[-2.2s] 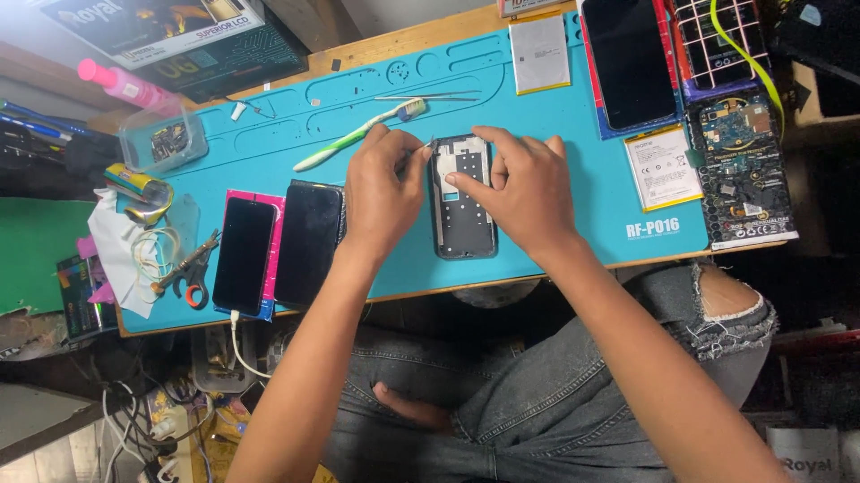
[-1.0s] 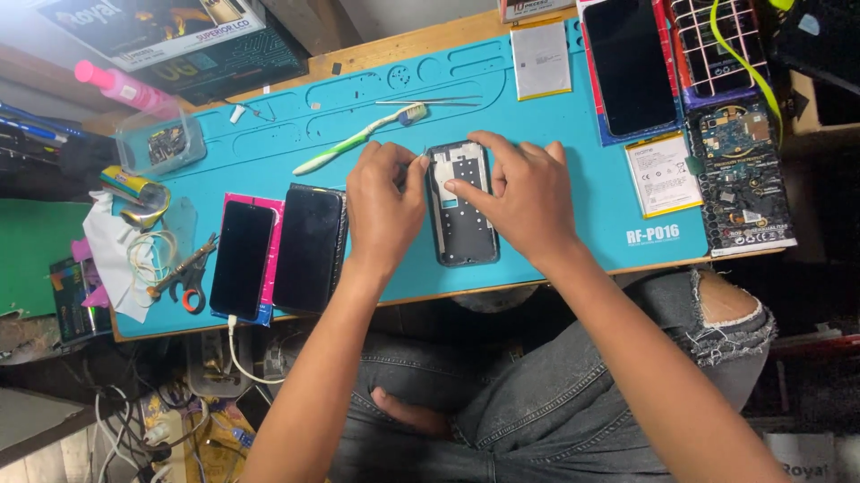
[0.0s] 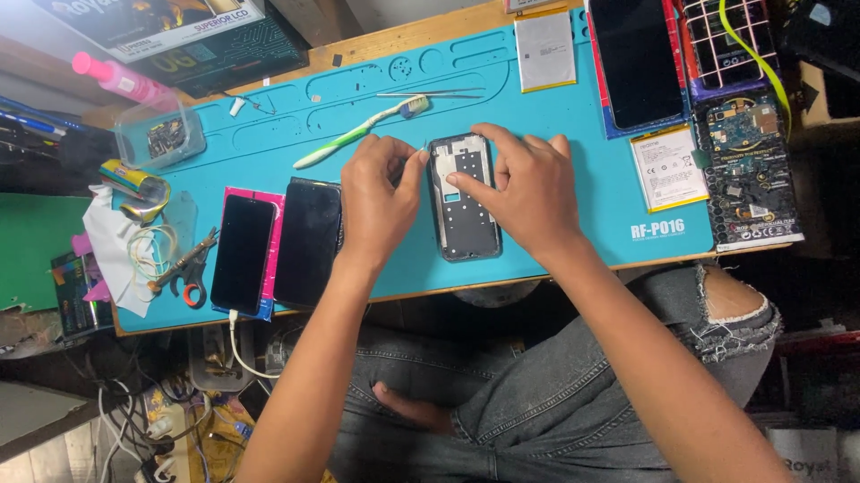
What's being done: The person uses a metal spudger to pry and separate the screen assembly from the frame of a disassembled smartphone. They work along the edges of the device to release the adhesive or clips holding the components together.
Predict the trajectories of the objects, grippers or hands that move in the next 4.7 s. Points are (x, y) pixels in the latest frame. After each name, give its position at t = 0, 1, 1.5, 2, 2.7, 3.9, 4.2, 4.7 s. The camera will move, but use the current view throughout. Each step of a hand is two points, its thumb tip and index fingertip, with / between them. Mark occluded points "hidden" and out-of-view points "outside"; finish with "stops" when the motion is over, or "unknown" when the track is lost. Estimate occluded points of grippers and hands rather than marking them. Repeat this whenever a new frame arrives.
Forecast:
black and silver smartphone frame: (465, 197) (465, 201) (464, 185) (464, 185) (488, 179) (462, 215) (462, 215) (498, 175)
curved metal tweezers: (410, 161) (395, 208) (399, 193) (444, 155) (422, 185) (400, 212) (402, 214) (361, 255)
left hand: (421, 153)/(416, 163) (401, 199)/(405, 206) (402, 185)/(407, 195) (447, 155)/(447, 161) (424, 181)/(426, 185) (411, 204)/(403, 212) (413, 209)/(406, 220) (367, 245)/(377, 251)
right hand: (452, 175)/(472, 133) (470, 158)/(469, 140) (481, 137)/(468, 130) (500, 93)/(502, 95) (469, 180)/(501, 120) (443, 211)/(464, 145) (442, 214)/(465, 144) (479, 226)/(488, 166)

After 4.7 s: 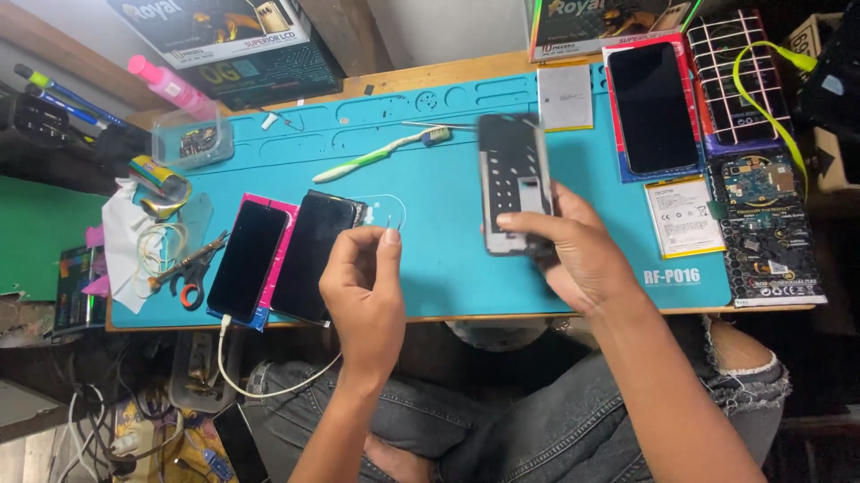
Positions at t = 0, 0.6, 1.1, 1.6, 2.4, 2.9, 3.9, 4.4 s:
black and silver smartphone frame: (516, 185) (512, 203) (523, 196) (525, 193) (543, 188) (541, 186) (563, 181) (561, 181)
curved metal tweezers: (382, 241) (476, 279) (500, 283) (512, 279) (513, 278) (517, 280) stops
left hand: (388, 233)/(397, 241) (495, 270)/(492, 278) (514, 280)/(510, 285) (525, 279)/(517, 284) (521, 275)/(514, 280) (534, 275)/(524, 292) (537, 274)/(527, 292) (530, 272)/(524, 282)
right hand: (494, 227)/(508, 177) (564, 149)/(482, 157) (570, 148)/(484, 144) (568, 149)/(484, 142) (595, 151)/(515, 128) (593, 145)/(507, 127) (625, 153)/(540, 116) (623, 155)/(539, 120)

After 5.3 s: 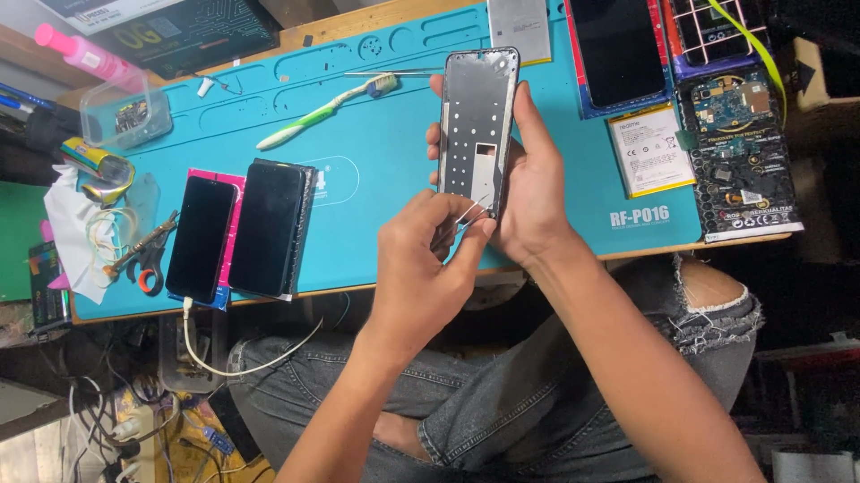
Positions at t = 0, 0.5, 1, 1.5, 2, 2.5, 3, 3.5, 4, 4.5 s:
black and silver smartphone frame: (477, 134) (475, 136) (467, 142) (459, 146) (464, 152) (458, 159) (457, 165) (455, 179) (460, 168) (456, 169)
curved metal tweezers: (464, 216) (477, 214) (477, 209) (483, 203) (468, 220) (473, 194) (455, 167) (400, 117) (401, 124) (442, 146)
left hand: (485, 223)/(481, 229) (476, 222)/(473, 223) (473, 218)/(472, 218) (472, 216)/(472, 208) (487, 220)/(484, 216) (475, 199)/(474, 201) (461, 167)/(454, 167) (400, 125)/(401, 121) (425, 124)/(435, 137) (459, 165)/(463, 136)
right hand: (523, 85)/(432, 82) (522, 86)/(432, 86) (508, 90)/(420, 102) (497, 91)/(409, 114) (499, 93)/(411, 118) (489, 106)/(414, 114) (474, 81)/(404, 130) (461, 116)/(418, 158) (478, 97)/(434, 145) (467, 101)/(456, 114)

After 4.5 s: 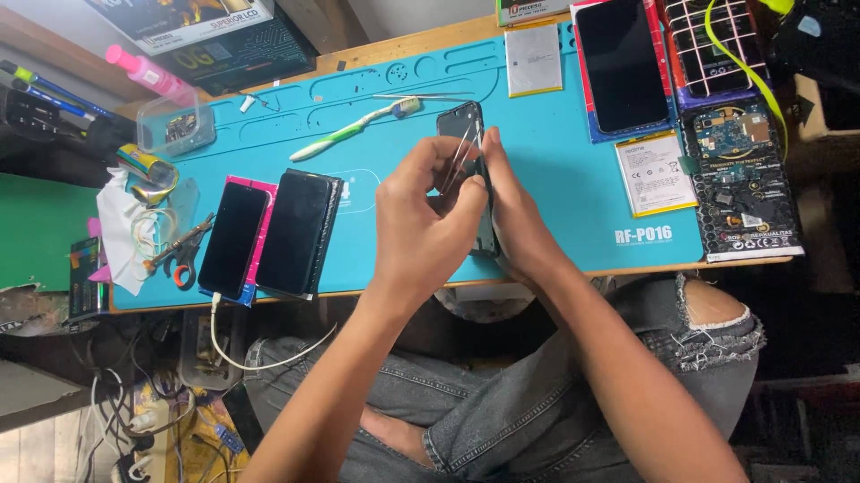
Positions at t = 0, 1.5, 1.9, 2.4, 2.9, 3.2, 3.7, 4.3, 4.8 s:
black and silver smartphone frame: (469, 181) (466, 193) stops
curved metal tweezers: (457, 160) (435, 164) (428, 165) (452, 164) (436, 163) (434, 160) (432, 174) (420, 160) (421, 169)
left hand: (472, 177)/(476, 152) (445, 174)/(446, 178) (470, 184)/(447, 180) (477, 174)/(467, 183) (469, 171)/(467, 180) (463, 170)/(463, 178) (456, 174)/(458, 169) (471, 162)/(466, 165) (474, 189)/(455, 183)
right hand: (480, 120)/(471, 132) (472, 128)/(471, 139) (470, 118)/(455, 135) (479, 128)/(479, 131) (490, 118)/(490, 133) (484, 111)/(489, 133) (473, 123)/(445, 138) (475, 133)/(436, 142) (474, 113)/(446, 131)

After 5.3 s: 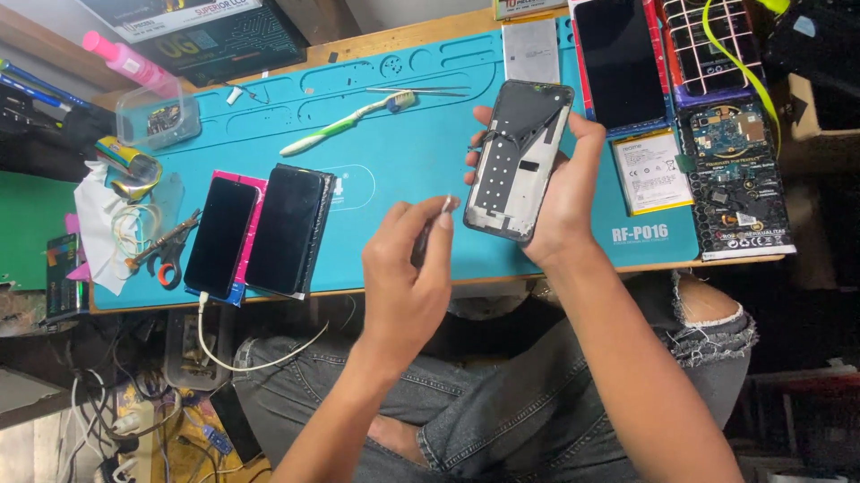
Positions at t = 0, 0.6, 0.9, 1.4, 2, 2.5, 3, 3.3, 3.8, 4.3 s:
black and silver smartphone frame: (517, 160) (506, 148) (513, 147) (526, 147) (523, 146) (523, 148) (509, 154) (503, 154) stops
curved metal tweezers: (430, 228) (463, 242) (465, 237) (468, 234) (467, 238) (470, 234) (431, 204) (456, 224) (477, 214) (456, 211)
left hand: (440, 213)/(456, 203) (481, 236)/(479, 238) (482, 231)/(482, 237) (479, 225)/(482, 236) (483, 230)/(480, 241) (488, 228)/(476, 239) (444, 198)/(440, 216) (497, 229)/(475, 222) (484, 222)/(476, 217) (477, 212)/(473, 208)
right hand: (571, 107)/(482, 110) (547, 106)/(478, 129) (561, 108)/(486, 128) (576, 123)/(506, 127) (568, 108)/(498, 125) (567, 116)/(493, 125) (546, 113)/(475, 140) (541, 113)/(472, 141) (536, 117)/(472, 142) (537, 114)/(485, 138)

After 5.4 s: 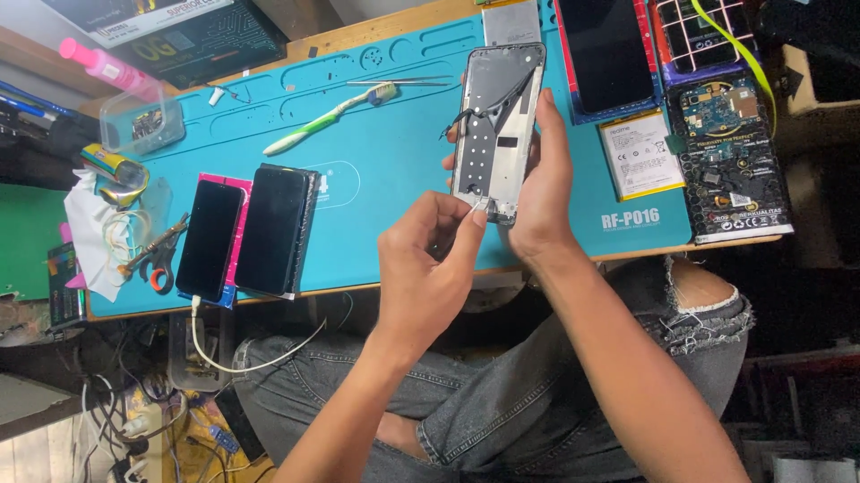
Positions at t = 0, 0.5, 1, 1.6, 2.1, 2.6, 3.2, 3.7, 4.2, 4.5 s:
right hand: (545, 94)/(464, 101) (555, 97)/(471, 105) (563, 101)/(480, 105) (540, 90)/(462, 91) (524, 94)/(451, 122) (535, 93)/(458, 119) (562, 106)/(476, 115) (546, 104)/(464, 122) (536, 99)/(455, 94) (543, 102)/(459, 99)

